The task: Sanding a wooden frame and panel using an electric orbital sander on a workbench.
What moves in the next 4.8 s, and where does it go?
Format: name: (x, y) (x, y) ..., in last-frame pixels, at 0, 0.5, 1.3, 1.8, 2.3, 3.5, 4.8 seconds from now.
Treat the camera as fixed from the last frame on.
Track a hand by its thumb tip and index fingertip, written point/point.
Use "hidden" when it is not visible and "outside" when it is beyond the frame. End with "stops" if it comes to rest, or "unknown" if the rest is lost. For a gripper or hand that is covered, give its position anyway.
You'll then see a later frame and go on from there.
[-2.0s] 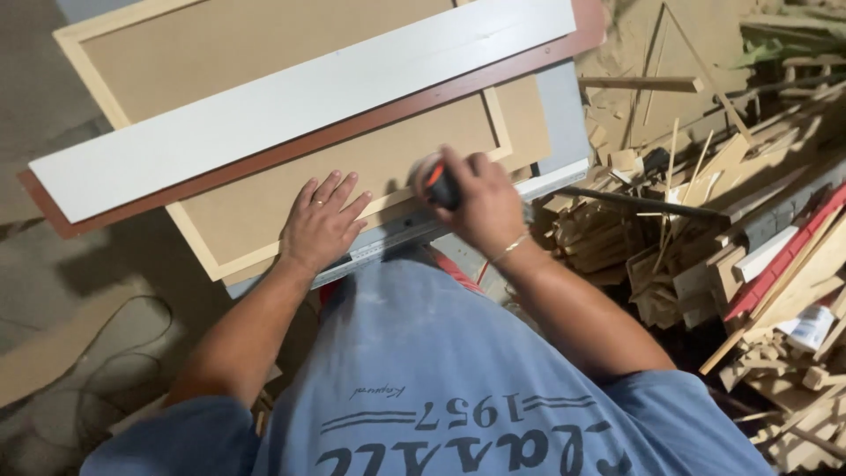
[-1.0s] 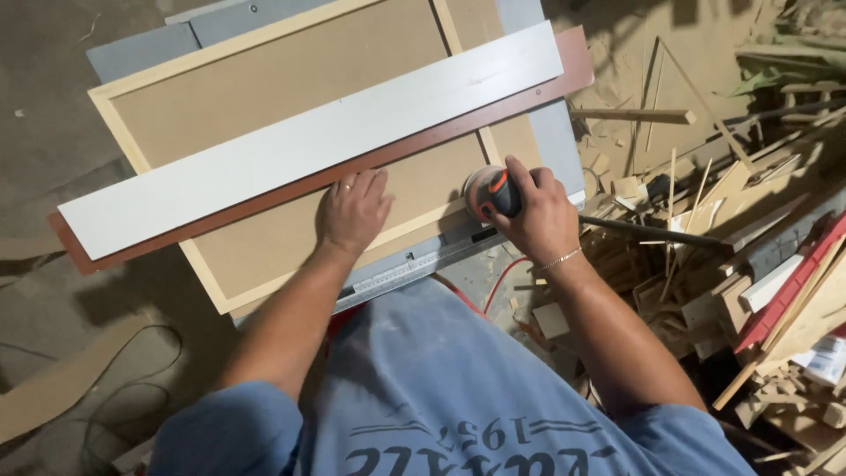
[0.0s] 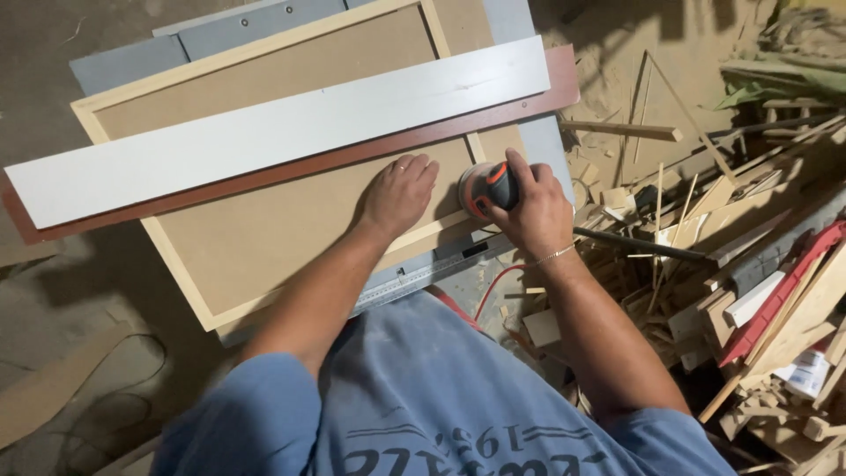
orange and black orbital sander: (489, 189) (490, 198) (482, 151) (471, 125) (477, 133) (481, 134) (437, 240)
long white board: (291, 131) (285, 102) (273, 110) stops
long reddish-brown board: (304, 165) (302, 140) (289, 149) stops
light wooden frame on panel: (284, 156) (284, 156) (284, 156) (284, 156) (284, 156) (284, 156) (317, 171)
left hand: (430, 185)/(434, 165) (439, 186)/(424, 126) (437, 243)/(433, 207) (434, 250)/(432, 218) (438, 249)/(434, 215) (442, 250)/(436, 210) (173, 282)/(172, 300)
right hand: (488, 209)/(510, 153) (490, 220)/(509, 164) (483, 168)/(505, 109) (469, 143)/(489, 80) (474, 149)/(498, 87) (482, 147)/(497, 87) (445, 257)/(444, 203)

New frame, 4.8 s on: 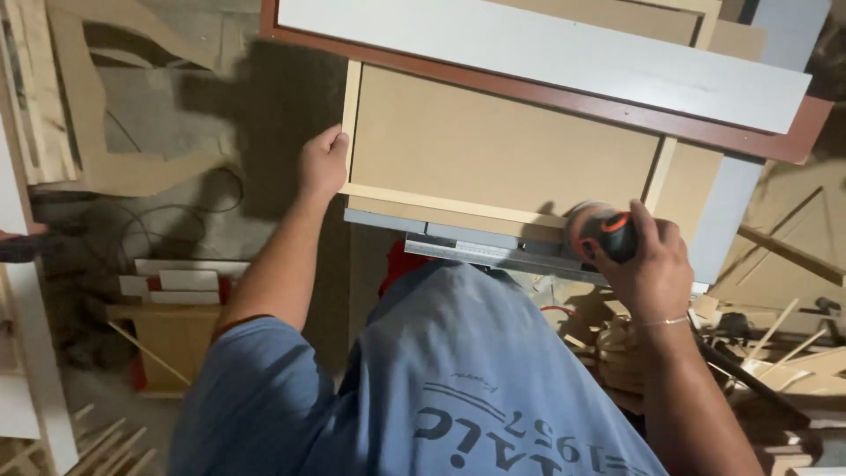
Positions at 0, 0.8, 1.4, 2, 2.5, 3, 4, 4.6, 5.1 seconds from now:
orange and black orbital sander: (601, 234) (453, 211) (554, 224) (637, 235) (680, 264) (718, 271) (711, 231) (704, 230) (699, 237)
light wooden frame on panel: (518, 112) (507, 107) (499, 104) (502, 97) (500, 100) (516, 102) (492, 101) (516, 113) (516, 113)
left hand: (341, 137)/(333, 152) (352, 135)/(352, 133) (349, 137)/(347, 136) (349, 138)/(346, 135) (357, 139)/(343, 138) (362, 119)/(333, 90) (358, 93)/(339, 93) (504, 251)/(512, 205) (463, 255)/(467, 208)
right hand: (596, 253)/(635, 204) (450, 242)/(450, 185) (541, 242)/(580, 196) (633, 252)/(684, 221) (680, 272)/(738, 242) (724, 278)/(801, 261) (712, 241)/(777, 209) (699, 231)/(765, 205) (693, 236)/(762, 208)

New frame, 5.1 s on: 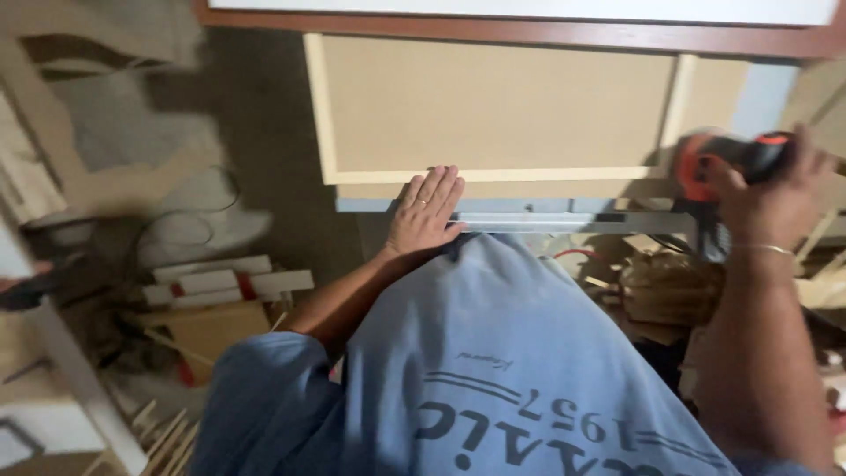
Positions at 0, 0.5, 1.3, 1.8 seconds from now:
orange and black orbital sander: (724, 169) (725, 174) (717, 197) hidden
long white board: (516, 9) (516, 9) outside outside
long reddish-brown board: (516, 32) (516, 32) (516, 32) (547, 43)
left hand: (467, 226)/(462, 179) (376, 219)/(339, 181) (539, 115)/(526, 110) outside/(552, 37)
right hand: (718, 170)/(798, 127) (729, 158)/(776, 161) outside outside

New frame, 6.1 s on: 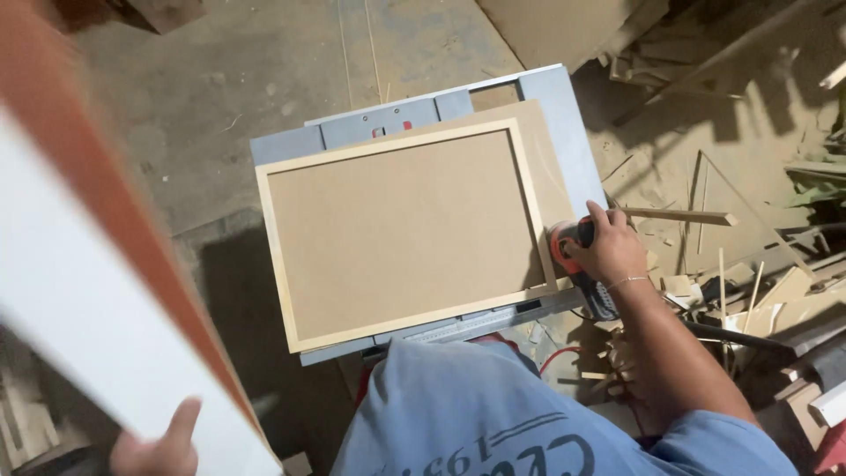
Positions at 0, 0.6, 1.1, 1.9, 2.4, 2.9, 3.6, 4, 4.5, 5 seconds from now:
orange and black orbital sander: (578, 254) (619, 304) (629, 361) (602, 283) (597, 254) (583, 251) (520, 267) stops
long white board: (112, 337) (415, 187) (421, 184) (392, 193) (380, 205) (380, 205) (380, 205) (398, 197) (431, 164) (415, 148)
long reddish-brown board: (119, 225) (451, 202) (430, 204) (407, 207) (388, 229) (388, 229) (388, 229) (412, 214) (447, 182) (431, 166)
light wooden frame on panel: (403, 235) (403, 235) (403, 235) (403, 235) (420, 230) (417, 234) (418, 224) stops
left hand: (196, 398)/(175, 399) (368, 228)/(343, 213) (411, 202)/(385, 199) (396, 220)/(377, 179) (302, 316)/(297, 322) (310, 325)/(291, 319) (304, 265)/(291, 271) (362, 257)/(348, 202) (367, 237)/(363, 175) (356, 207)/(364, 148)
right hand: (569, 245)/(590, 204) (628, 294)/(666, 264) (637, 359)/(674, 336) (601, 279)/(625, 244) (590, 250)/(609, 211) (575, 255)/(586, 209) (512, 229)/(517, 192) (588, 151)/(605, 159) (572, 105)/(585, 103) (581, 120)/(581, 117)

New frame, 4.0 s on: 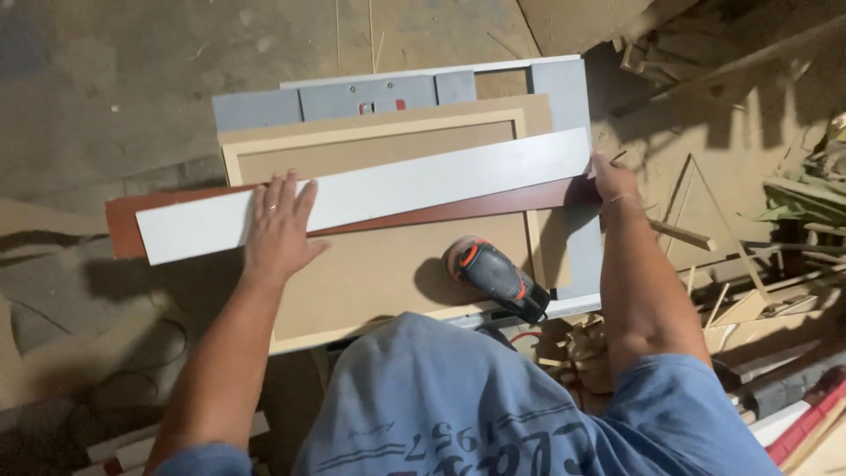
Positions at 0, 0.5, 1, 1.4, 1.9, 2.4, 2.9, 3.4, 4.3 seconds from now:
orange and black orbital sander: (494, 275) (494, 275) (494, 275) (494, 275) (494, 275) (494, 275) (494, 275) (469, 265) (603, 352)
long white board: (370, 194) (408, 161) (389, 143) (394, 136) (384, 134) (401, 134) (400, 132) (259, 152) (259, 152)
long reddish-brown board: (383, 218) (438, 180) (428, 154) (436, 143) (413, 147) (393, 165) (380, 176) (259, 212) (259, 212)
left hand: (325, 247)/(313, 184) (333, 225)/(334, 153) (323, 189)/(337, 121) (349, 181)/(345, 118) (347, 180)/(341, 112) (354, 180)/(346, 108) (355, 184)/(348, 105) (389, 325)/(372, 313) (388, 305)/(384, 308)
right hand: (584, 156)/(601, 165) (577, 101)/(591, 99) (585, 123)/(585, 118) (614, 108)/(602, 112) (593, 111)/(603, 101) (580, 125)/(593, 137) (574, 137)/(586, 140) (457, 287)/(454, 237) (605, 358)/(629, 326)

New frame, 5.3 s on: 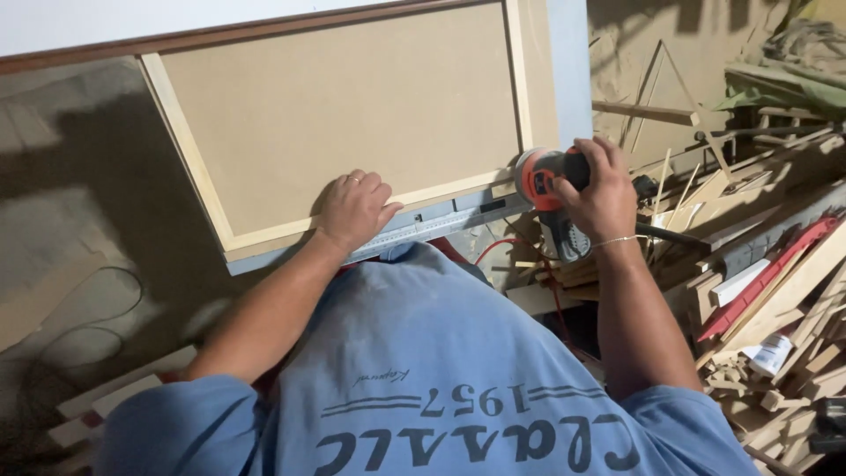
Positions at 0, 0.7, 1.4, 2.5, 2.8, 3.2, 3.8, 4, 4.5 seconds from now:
orange and black orbital sander: (551, 182) (547, 172) (539, 171) (468, 187) (442, 189) (517, 172) (534, 141) (534, 119) (536, 70)
left hand: (399, 205)/(381, 198) (418, 196)/(388, 142) (419, 199)/(388, 142) (403, 181)/(383, 140) (396, 175)/(379, 139) (405, 182)/(381, 140) (474, 207)/(483, 162) (473, 202)/(480, 160) (471, 198)/(476, 163)
right hand: (558, 184)/(576, 143) (550, 175)/(582, 122) (543, 179)/(570, 124) (469, 207)/(477, 149) (442, 217)/(441, 161) (525, 191)/(551, 135) (545, 148)/(571, 86) (547, 124)/(572, 58) (547, 62)/outside

